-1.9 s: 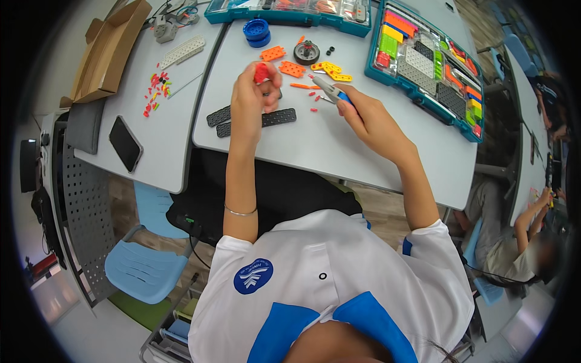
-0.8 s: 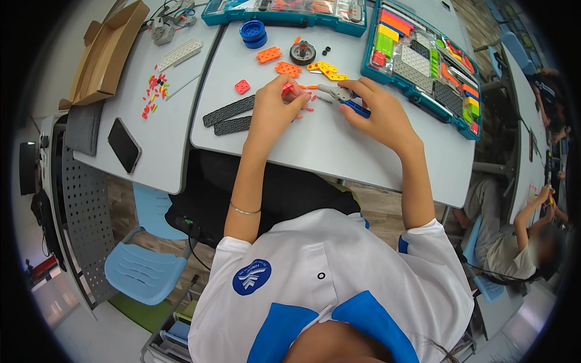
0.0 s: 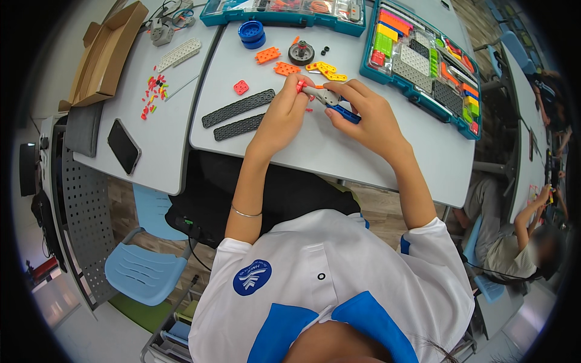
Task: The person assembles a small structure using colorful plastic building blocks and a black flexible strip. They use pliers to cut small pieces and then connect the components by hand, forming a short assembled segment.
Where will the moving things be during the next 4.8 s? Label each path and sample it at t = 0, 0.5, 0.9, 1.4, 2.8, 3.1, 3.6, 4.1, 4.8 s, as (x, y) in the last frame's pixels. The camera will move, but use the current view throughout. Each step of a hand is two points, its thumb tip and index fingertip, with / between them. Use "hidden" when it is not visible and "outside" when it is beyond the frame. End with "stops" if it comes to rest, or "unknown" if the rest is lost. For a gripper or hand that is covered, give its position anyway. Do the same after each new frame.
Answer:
grey pliers with blue handles: (332, 103) (337, 100) (334, 103) (346, 99) (355, 85) (343, 81) (344, 88) (337, 96) (339, 99)
red square plate: (300, 86) (301, 86) (303, 87) (230, 77) (226, 81) stops
yellow angled beam: (334, 75) (334, 75) (334, 75) (334, 75) (334, 75) (329, 76) (316, 83) (306, 75) (312, 80)
left hand: (303, 93)/(314, 87) (303, 92)/(312, 86) (308, 95)/(307, 90) (234, 74)/(241, 69) (305, 101)/(304, 94) (308, 100)/(308, 92) (319, 87)/(322, 77) (308, 85)/(308, 73) (311, 92)/(310, 80)
right hand: (330, 113)/(330, 89) (332, 111)/(333, 87) (327, 112)/(329, 94) (339, 106)/(343, 88) (348, 94)/(356, 73) (344, 89)/(346, 71) (325, 100)/(326, 83) (322, 110)/(334, 89) (327, 107)/(336, 88)

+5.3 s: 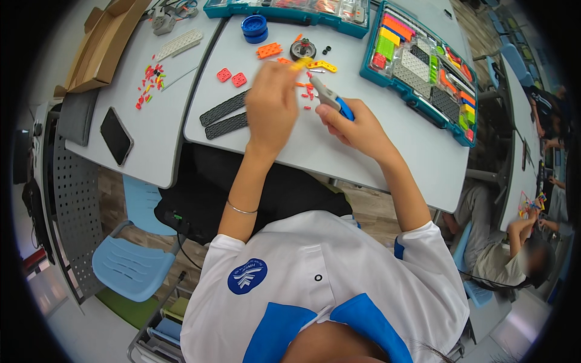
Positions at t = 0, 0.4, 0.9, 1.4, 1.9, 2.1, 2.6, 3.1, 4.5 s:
grey pliers with blue handles: (331, 98) (336, 101) (338, 104) (338, 105) (335, 107) (336, 106) (346, 98) (353, 95) (343, 100)
yellow angled beam: (300, 64) (217, 68) (229, 74) (209, 77) (215, 83) stops
yellow angled beam: (322, 64) (322, 64) (322, 64) (322, 64) (322, 64) (322, 64) (322, 64) (331, 69) (306, 69)
left hand: (283, 68)/(282, 64) (213, 71)/(215, 68) (226, 77)/(222, 71) (205, 81)/(202, 81) (264, 77)/(267, 74) (306, 88)/(310, 86) (307, 97)/(305, 89) (317, 81)/(323, 66) (304, 58)/(323, 57)
right hand: (314, 110)/(328, 128) (325, 110)/(341, 109) (333, 111)/(342, 101) (331, 112)/(341, 101) (333, 117)/(336, 100) (335, 117)/(337, 98) (339, 104)/(348, 91) (345, 102)/(354, 89) (335, 108)/(344, 95)

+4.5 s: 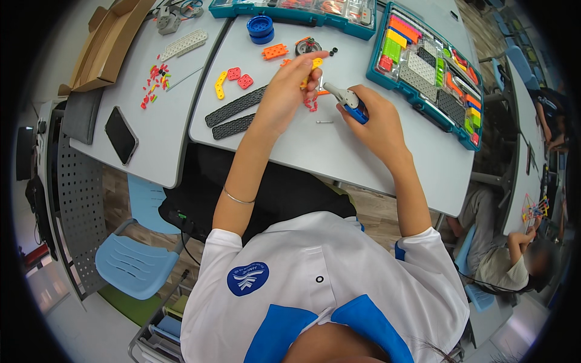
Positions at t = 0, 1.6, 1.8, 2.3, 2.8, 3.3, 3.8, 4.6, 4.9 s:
grey pliers with blue handles: (349, 102) (347, 108) (347, 108) (340, 107) (347, 102) (352, 101) (352, 100) (334, 115) (337, 112)
yellow angled beam: (311, 71) (320, 81) (323, 84) (320, 69) (297, 91) (279, 87) (279, 85) (303, 80) (295, 93)
left hand: (309, 59)/(328, 58) (303, 59)/(335, 64) (308, 62)/(337, 67) (313, 67)/(324, 53) (319, 86)/(322, 82) (304, 82)/(299, 80) (299, 76)/(297, 88) (304, 77)/(300, 93) (293, 69)/(298, 88)
right hand: (341, 110)/(350, 97) (347, 119)/(349, 95) (346, 119)/(348, 96) (326, 116)/(340, 117) (333, 111)/(345, 114) (340, 111)/(350, 102) (343, 108)/(354, 97) (330, 126)/(335, 109) (335, 124)/(337, 104)

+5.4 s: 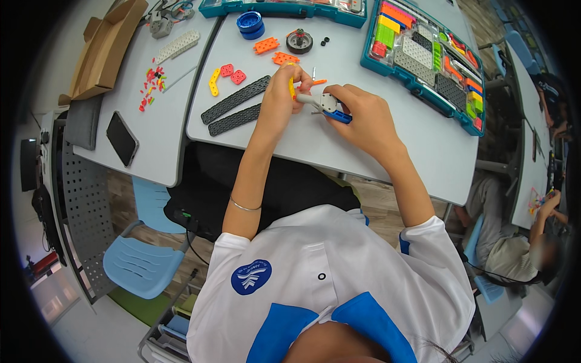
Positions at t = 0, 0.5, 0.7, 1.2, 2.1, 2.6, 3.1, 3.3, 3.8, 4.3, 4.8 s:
grey pliers with blue handles: (329, 104) (328, 105) (328, 105) (327, 107) (336, 100) (337, 101) (333, 103) (335, 96) (341, 93) (355, 86) (357, 85)
yellow angled beam: (291, 86) (291, 87) (297, 72) (295, 89) (201, 99) (212, 84) stops
thin metal axle: hidden hidden hidden hidden hidden hidden hidden hidden hidden (300, 36) (319, 39)
left hand: (291, 63)/(297, 83) (291, 63)/(299, 81) (297, 69)/(304, 85) (290, 62)/(304, 76) (198, 76)/(197, 80) (210, 71)/(205, 73) (297, 86)/(300, 84) (291, 80)/(288, 80) (288, 76)/(285, 70) (305, 42)/(300, 25) (317, 41)/(318, 31)
right hand: (327, 118)/(328, 96) (329, 117)/(330, 94) (329, 117)/(330, 95) (324, 117)/(332, 101) (338, 111)/(339, 97) (339, 110)/(340, 97) (332, 114)/(335, 97) (334, 107)/(339, 90) (337, 102)/(346, 84) (348, 99)/(364, 78) (343, 85)/(357, 60)

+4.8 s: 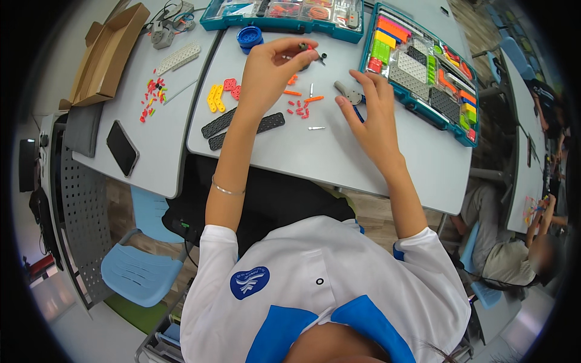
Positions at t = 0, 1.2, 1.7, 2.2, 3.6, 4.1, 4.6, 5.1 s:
thin metal axle: (317, 56) (329, 100) (277, 85) (315, 107) (357, 81) (348, 91) stops
small red round bushing: (309, 48) (320, 98) (268, 85) (306, 102) (351, 76) (342, 84) stops
small dark grey spacer: (303, 46) (316, 97) (264, 85) hidden (346, 73) (337, 81) stops
left hand: (315, 58)/(316, 48) (319, 102)/(321, 92) (272, 91)/(269, 80) (304, 112)/(303, 97) (323, 222)/(325, 221) (349, 222)/(367, 189) (354, 153)/(354, 137) (344, 215)/(340, 204)
right hand: (340, 102)/(353, 77) (339, 101)/(337, 101) (334, 109)/(336, 96) (324, 113)/(324, 105) (365, 88)/(361, 87) (356, 95)/(353, 94) stops

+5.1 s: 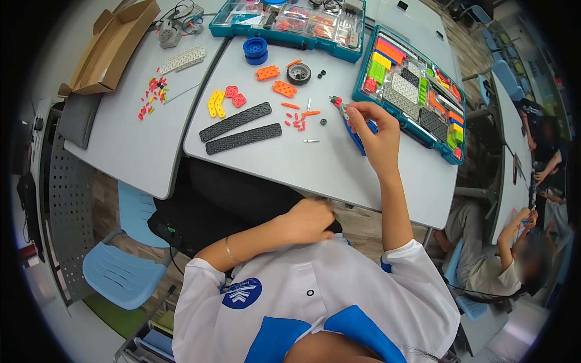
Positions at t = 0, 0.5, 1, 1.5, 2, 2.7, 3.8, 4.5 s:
thin metal axle: (342, 107) (329, 117) (322, 122) (312, 121) (245, 112) (244, 114) (311, 96) (314, 98)
small red round bushing: (338, 103) (323, 115) (323, 122) (326, 121) (324, 123) hidden (321, 127) (321, 127)
small dark grey spacer: (333, 99) (319, 113) (321, 117) (322, 121) (319, 123) (314, 125) stops
left hand: (332, 227)/(329, 216) (316, 117)/(318, 107) (315, 125)/(318, 116) (302, 121)/(304, 112) (242, 116)/(242, 109) (239, 117)/(239, 110) (304, 102)/(302, 98) (295, 82)/(292, 72)
right hand: (349, 111)/(347, 109) (336, 121)/(333, 118) (328, 125)/(325, 120) (324, 127)/(323, 113) (323, 126)/(320, 117) (334, 123)/(335, 113) (327, 134)/(330, 124) (328, 135)/(329, 126)

